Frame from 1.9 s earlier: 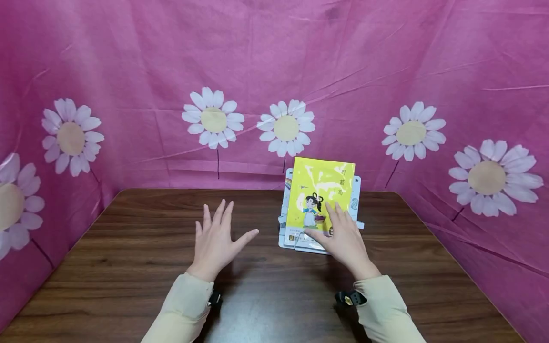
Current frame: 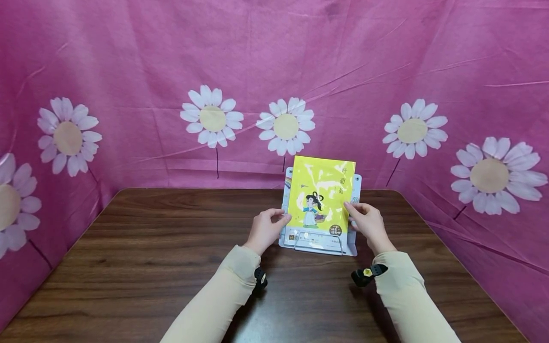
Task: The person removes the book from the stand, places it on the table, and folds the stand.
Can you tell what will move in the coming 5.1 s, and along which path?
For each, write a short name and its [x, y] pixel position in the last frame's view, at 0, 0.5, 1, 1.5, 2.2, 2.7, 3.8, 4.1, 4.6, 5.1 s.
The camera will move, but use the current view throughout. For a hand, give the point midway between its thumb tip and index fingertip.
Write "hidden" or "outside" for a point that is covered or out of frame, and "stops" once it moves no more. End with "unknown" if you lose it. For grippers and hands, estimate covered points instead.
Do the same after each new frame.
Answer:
yellow book: [320, 203] [321, 203] [321, 201] [322, 194] [320, 186] [312, 186] [294, 196] [289, 200] [281, 204] [272, 212]
left hand: [293, 215] [295, 219] [295, 219] [294, 214] [292, 204] [284, 202] [262, 210] [257, 213] [248, 219] [239, 226]
right hand: [355, 204] [354, 210] [353, 208] [354, 202] [355, 192] [349, 192] [333, 200] [328, 202] [320, 207] [311, 213]

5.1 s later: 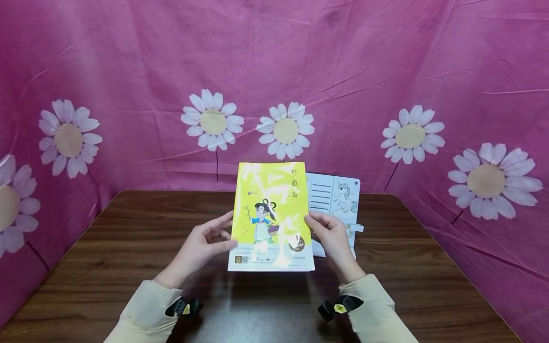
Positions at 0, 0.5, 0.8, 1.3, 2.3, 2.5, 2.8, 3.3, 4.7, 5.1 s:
yellow book: [272, 214] [261, 220] [253, 222] [243, 224] [223, 231] [220, 232] [217, 235] [214, 242] [207, 247] [207, 247]
left hand: [240, 229] [228, 234] [221, 236] [210, 238] [193, 244] [190, 245] [187, 248] [181, 254] [175, 261] [173, 259]
right hand: [311, 216] [301, 223] [293, 227] [281, 231] [259, 237] [256, 239] [252, 240] [246, 246] [239, 250] [240, 250]

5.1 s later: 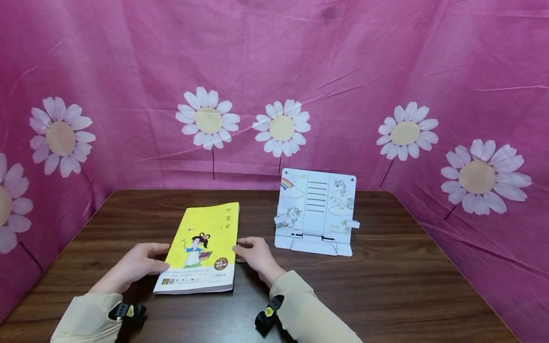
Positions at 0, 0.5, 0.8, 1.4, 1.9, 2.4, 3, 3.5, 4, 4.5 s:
left hand: [170, 258] [176, 244] [183, 241] [203, 235] [219, 232] [229, 231] [248, 229] [257, 228] [268, 225] [280, 226]
right hand: [237, 248] [245, 241] [247, 238] [260, 234] [271, 230] [285, 226] [304, 223] [319, 221] [336, 220] [350, 218]

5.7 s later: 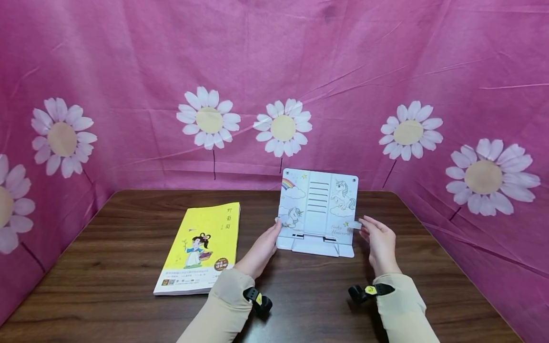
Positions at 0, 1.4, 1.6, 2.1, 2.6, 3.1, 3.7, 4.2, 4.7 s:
right hand: [370, 219] [365, 228] [365, 229] [360, 231] [361, 228] [359, 227] [358, 233] [354, 238] [353, 239]

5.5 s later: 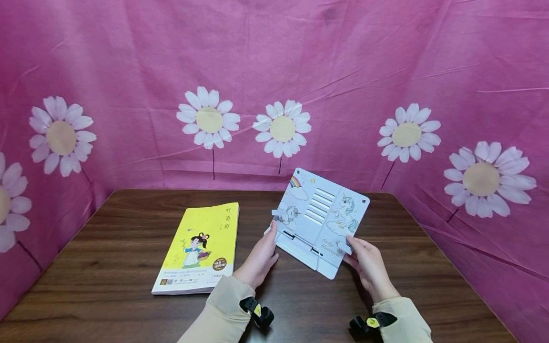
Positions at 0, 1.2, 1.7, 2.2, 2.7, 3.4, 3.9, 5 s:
right hand: [350, 238] [345, 247] [339, 253] [331, 255] [330, 255] [326, 256] [319, 259] [309, 267]

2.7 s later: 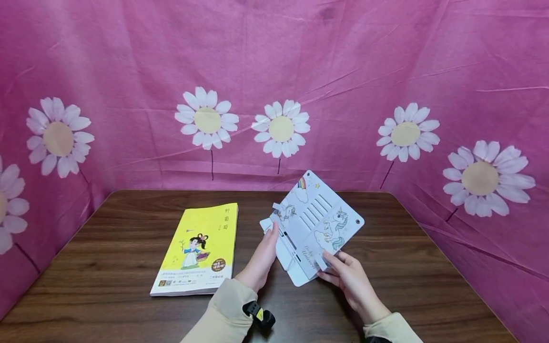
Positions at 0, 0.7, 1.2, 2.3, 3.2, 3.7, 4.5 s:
left hand: [281, 225] [282, 222] [276, 219] [276, 217] [292, 225] [312, 236] [321, 250]
right hand: [329, 255] [325, 256] [318, 259] [308, 267] [339, 251] [352, 246] [352, 248]

